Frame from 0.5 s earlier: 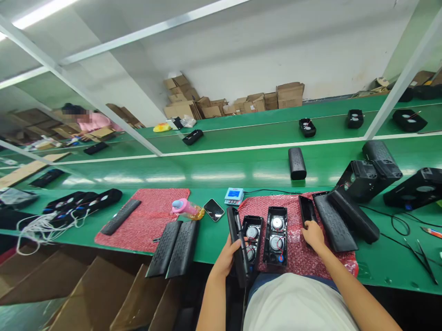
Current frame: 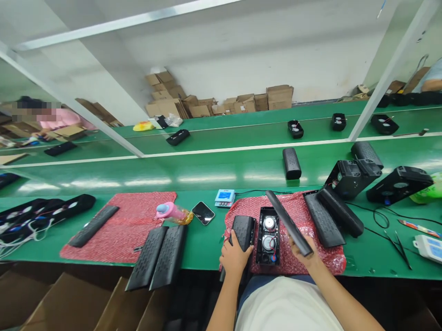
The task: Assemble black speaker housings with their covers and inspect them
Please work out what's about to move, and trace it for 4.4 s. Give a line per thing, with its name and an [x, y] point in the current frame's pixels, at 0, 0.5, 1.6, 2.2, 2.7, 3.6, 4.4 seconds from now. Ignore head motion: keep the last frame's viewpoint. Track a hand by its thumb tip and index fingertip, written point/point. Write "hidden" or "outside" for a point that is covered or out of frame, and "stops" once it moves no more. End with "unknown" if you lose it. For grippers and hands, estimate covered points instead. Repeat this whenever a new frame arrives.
black speaker housing: [247, 246] [246, 249] [246, 250] [241, 251] [235, 256] [228, 254] [229, 252]
black speaker housing: [268, 236] [268, 236] [268, 236] [268, 236] [255, 241] [251, 238] [254, 237]
black speaker cover: [238, 241] [240, 242] [241, 243] [237, 244] [234, 247] [226, 246] [226, 246]
black speaker cover: [289, 223] hidden [292, 235] [273, 234] [264, 234] stops
left hand: [249, 245]/[232, 231] [250, 244]/[233, 231] [249, 254]/[230, 232] [246, 253]/[227, 232] [240, 253]/[223, 232] [230, 248]/[218, 232] [231, 248]/[219, 232]

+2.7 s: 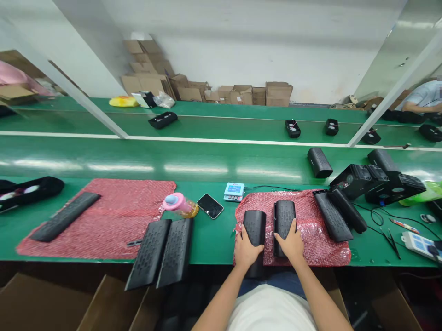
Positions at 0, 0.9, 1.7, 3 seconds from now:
black speaker housing: [254, 248] [246, 246] [246, 245] [260, 238]
black speaker cover: [253, 239] [245, 238] [244, 238] [258, 234]
left hand: [260, 245]/[241, 225] [249, 240]/[233, 225] [249, 240]/[234, 225] [267, 253]/[261, 226]
right hand: [277, 232]/[296, 219] [274, 232]/[293, 219] [275, 229]/[295, 217] [254, 195]/[266, 178]

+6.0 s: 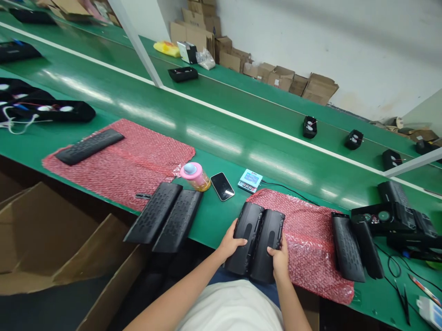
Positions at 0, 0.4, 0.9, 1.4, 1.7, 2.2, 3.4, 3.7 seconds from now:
right hand: [269, 248]/[280, 232] [269, 249]/[280, 233] [270, 248]/[280, 232] [269, 248]/[280, 232] [270, 248]/[280, 232] [269, 248]/[280, 232] [286, 267]/[283, 266] [284, 286]/[280, 287]

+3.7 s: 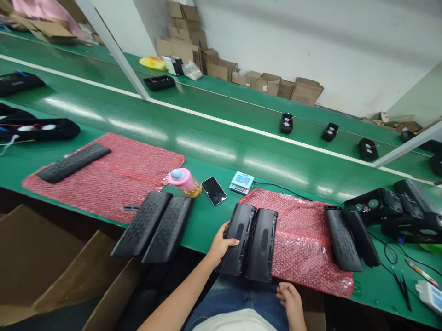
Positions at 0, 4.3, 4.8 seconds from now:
black speaker housing: [244, 243] [243, 229] [242, 233]
black speaker housing: [269, 246] [270, 249] [273, 256]
black speaker cover: [261, 245] [264, 247] [267, 252]
left hand: [237, 241]/[230, 223] [263, 233]/[245, 219] [269, 235]/[250, 220]

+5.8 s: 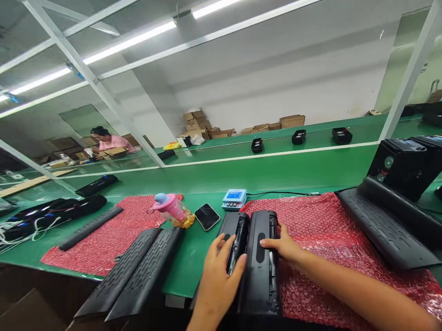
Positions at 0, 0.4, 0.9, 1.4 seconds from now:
black speaker housing: [231, 257] [240, 220] stops
black speaker housing: [271, 265] [291, 247] [312, 172] [301, 169]
black speaker cover: [220, 257] [230, 218] stops
black speaker cover: [260, 262] [287, 245] [310, 170] [300, 168]
left hand: [242, 253]/[234, 237] [290, 237]/[263, 217] [317, 168]/[288, 147] [304, 167]/[284, 150]
right hand: [263, 243]/[273, 223] [285, 224]/[288, 197] [311, 152]/[325, 130] [300, 156]/[316, 135]

